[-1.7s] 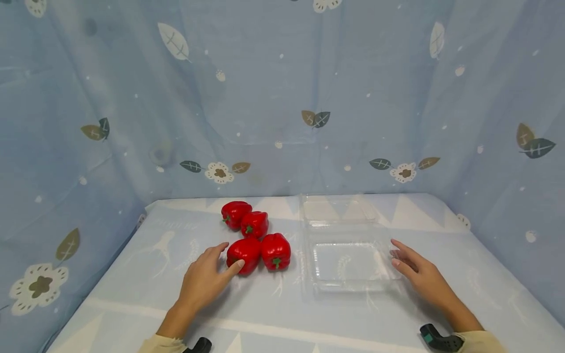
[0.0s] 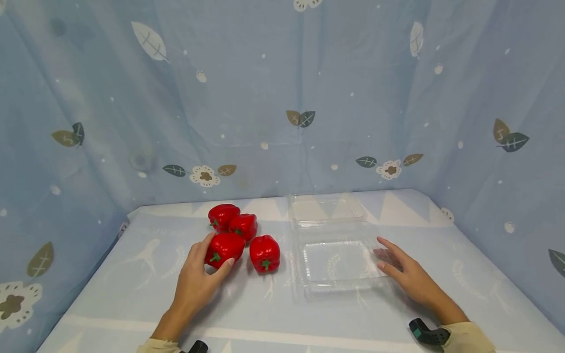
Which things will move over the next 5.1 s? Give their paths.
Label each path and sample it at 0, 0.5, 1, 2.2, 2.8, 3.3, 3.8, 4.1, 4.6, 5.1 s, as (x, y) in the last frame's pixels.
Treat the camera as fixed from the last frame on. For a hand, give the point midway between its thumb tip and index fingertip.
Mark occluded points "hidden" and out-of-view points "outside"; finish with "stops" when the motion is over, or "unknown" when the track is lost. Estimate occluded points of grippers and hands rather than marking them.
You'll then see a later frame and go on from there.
red bell pepper: (224, 250) (223, 250) (230, 238) (260, 228) (283, 228) (292, 226) (305, 228) (310, 230) (319, 232) (326, 235)
left hand: (221, 248) (219, 247) (227, 239) (260, 226) (284, 224) (292, 221) (305, 220) (311, 221) (322, 225) (327, 227)

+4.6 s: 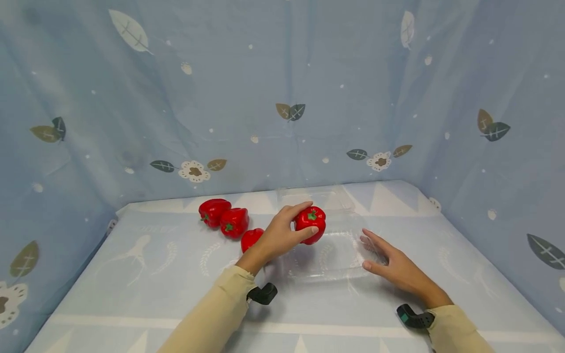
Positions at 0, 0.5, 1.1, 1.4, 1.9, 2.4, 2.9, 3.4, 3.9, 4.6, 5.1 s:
red bell pepper: (310, 225) (317, 227) (323, 225) (327, 231) (329, 238) (333, 235) (336, 233) (339, 232) stops
left hand: (312, 217) (317, 220) (321, 219) (325, 226) (330, 233) (335, 231) (339, 228) stops

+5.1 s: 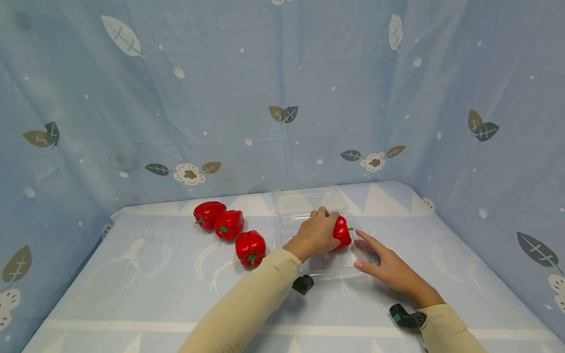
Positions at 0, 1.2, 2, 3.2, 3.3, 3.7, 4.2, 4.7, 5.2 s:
left hand: (336, 228) (338, 231) (336, 231) (302, 231) (299, 231) (276, 232) (260, 232) (251, 235) (250, 241)

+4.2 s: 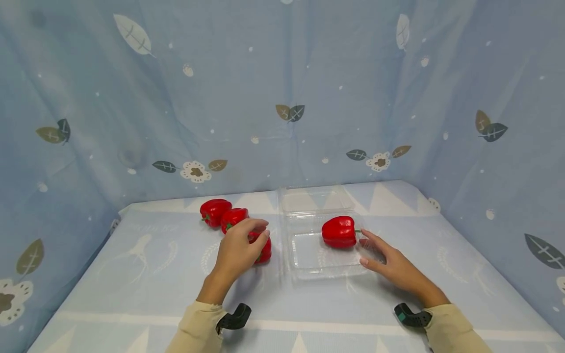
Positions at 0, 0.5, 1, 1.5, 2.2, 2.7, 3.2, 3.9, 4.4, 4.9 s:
red bell pepper: (259, 246) (259, 246) (259, 246) (256, 246) (257, 246) (257, 247) (259, 244) (262, 242) (261, 238) (264, 234)
left hand: (266, 229) (258, 232) (255, 238) (257, 239) (258, 240) (258, 241) (257, 235) (258, 233) (254, 229) (255, 226)

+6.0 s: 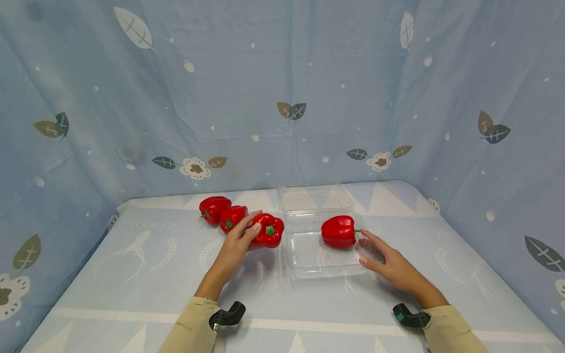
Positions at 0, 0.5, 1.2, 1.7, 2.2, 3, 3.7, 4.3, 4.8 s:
red bell pepper: (267, 230) (268, 231) (267, 227) (273, 227) (278, 218) (291, 213) (297, 216) (302, 217) (305, 220)
left hand: (259, 219) (261, 220) (260, 218) (268, 226) (275, 218) (290, 210) (300, 214) (304, 215) (308, 219)

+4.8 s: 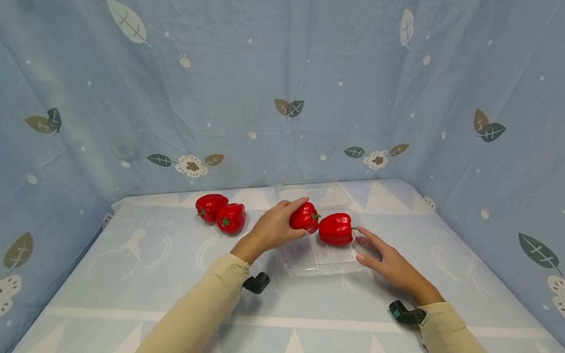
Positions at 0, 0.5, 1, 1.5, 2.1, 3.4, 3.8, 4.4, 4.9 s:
red bell pepper: (303, 218) (303, 223) (304, 224) (304, 226) stops

